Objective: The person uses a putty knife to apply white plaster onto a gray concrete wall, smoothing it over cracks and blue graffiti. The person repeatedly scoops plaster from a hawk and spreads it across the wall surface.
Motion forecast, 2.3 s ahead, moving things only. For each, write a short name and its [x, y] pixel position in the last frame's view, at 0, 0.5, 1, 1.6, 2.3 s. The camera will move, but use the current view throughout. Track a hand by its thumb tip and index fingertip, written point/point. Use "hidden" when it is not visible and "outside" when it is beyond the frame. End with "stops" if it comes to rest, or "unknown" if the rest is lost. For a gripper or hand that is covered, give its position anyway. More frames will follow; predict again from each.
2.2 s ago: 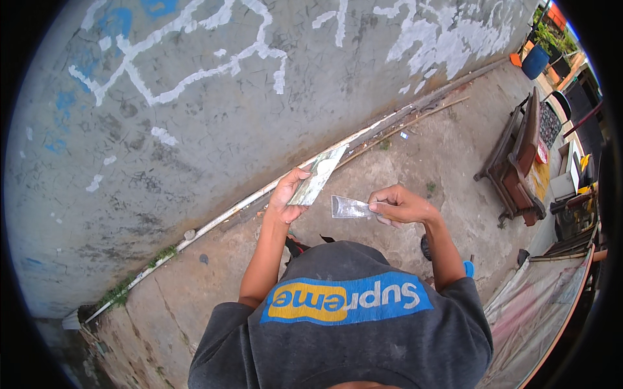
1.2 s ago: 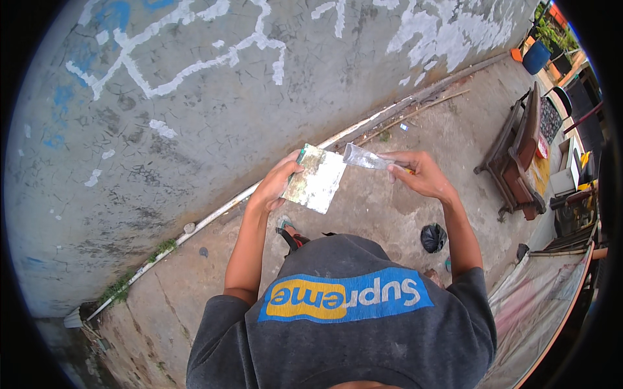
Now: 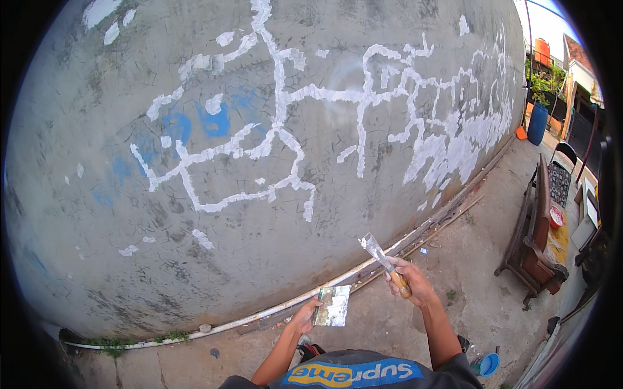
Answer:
putty knife with wooden handle: [386, 265] [347, 127] [284, 50] [273, 40] [268, 35]
flat rectangular metal plaster hawk: [331, 305] [304, 291] [295, 254] [310, 249] [311, 250]
left hand: [322, 303]/[331, 295] [291, 292]/[302, 288] [280, 254]/[292, 253] [296, 248]/[306, 247] [300, 249]/[310, 248]
right hand: [397, 270]/[384, 258] [356, 131]/[346, 123] [286, 55]/[284, 46] [279, 47]/[272, 35] [280, 43]/[270, 34]

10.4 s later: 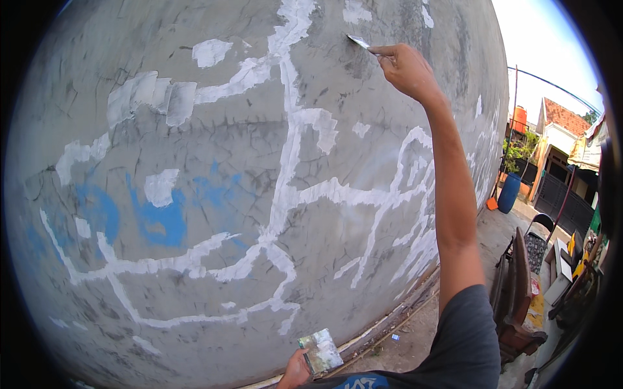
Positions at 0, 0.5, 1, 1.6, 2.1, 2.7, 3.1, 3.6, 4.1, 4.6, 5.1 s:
putty knife with wooden handle: [370, 49] [363, 20] [344, 34] [356, 16] [367, 32] [367, 38] [369, 43] [380, 34] [376, 29] [363, 232] [371, 349]
flat rectangular metal plaster hawk: hidden hidden hidden hidden [315, 354] [318, 354] [316, 358] [325, 362] [323, 363] [319, 361] [311, 371]
right hand: [388, 58]/[373, 48] [368, 29]/[359, 19] [352, 44]/[348, 32] [374, 20]/[360, 18] [381, 36]/[368, 26] [371, 53]/[365, 40] [374, 56]/[367, 47] [381, 48]/[374, 38] [384, 44]/[373, 33] [379, 242]/[370, 229] [374, 349]/[366, 348]

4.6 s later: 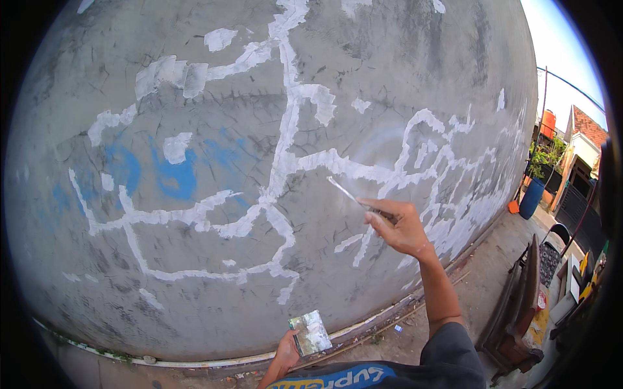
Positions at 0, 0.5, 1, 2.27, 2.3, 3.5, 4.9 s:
putty knife with wooden handle: [358, 201] [363, 331] [367, 352] outside outside outside [353, 382]
flat rectangular metal plaster hawk: [311, 334] [302, 343] [311, 359] outside outside outside outside
left hand: [297, 331]/[308, 326] [291, 343]/[295, 337] [299, 362]/[304, 352] outside outside outside outside
right hand: [373, 213]/[365, 199] [366, 331]/[359, 329] [367, 357]/[366, 350] outside/[410, 388] outside/[413, 387] outside [362, 385]/[350, 376]

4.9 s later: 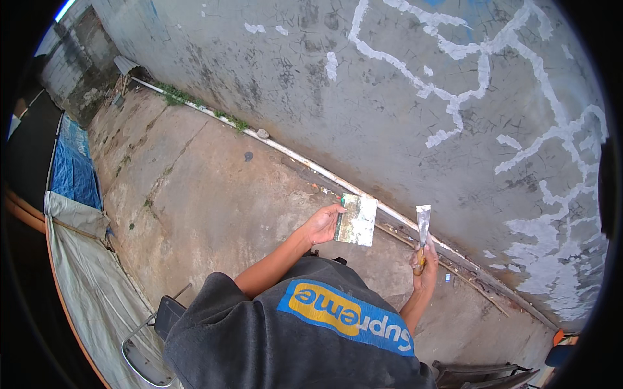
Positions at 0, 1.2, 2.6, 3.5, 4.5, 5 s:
putty knife with wooden handle: [422, 239] [475, 82] [525, 24] [512, 42] outside outside
flat rectangular metal plaster hawk: [356, 220] [341, 153] hidden [353, 122] stops
left hand: [344, 209]/[360, 210] [336, 144]/[346, 147] unknown
right hand: [427, 246]/[425, 233] [477, 85]/[483, 80] [522, 31]/[529, 22] [505, 50]/[513, 42] outside outside

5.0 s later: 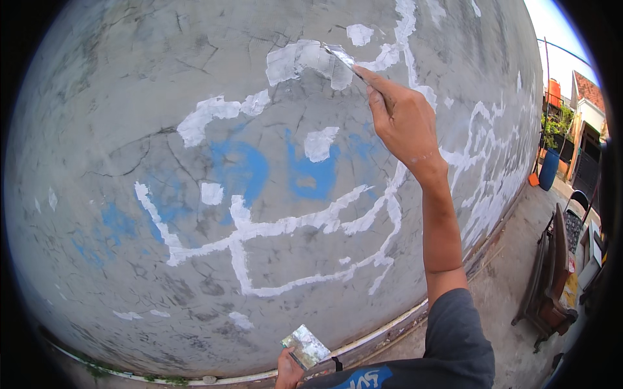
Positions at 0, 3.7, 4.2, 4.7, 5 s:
putty knife with wooden handle: [356, 71] [348, 19] [355, 46] [345, 31] [340, 16]
flat rectangular metal plaster hawk: [306, 347] hidden hidden [327, 351] [331, 350]
right hand: [374, 90]/[359, 69] [377, 31]/[352, 21] [375, 51]/[355, 40] [371, 32]/[352, 30] [363, 19]/[349, 16]

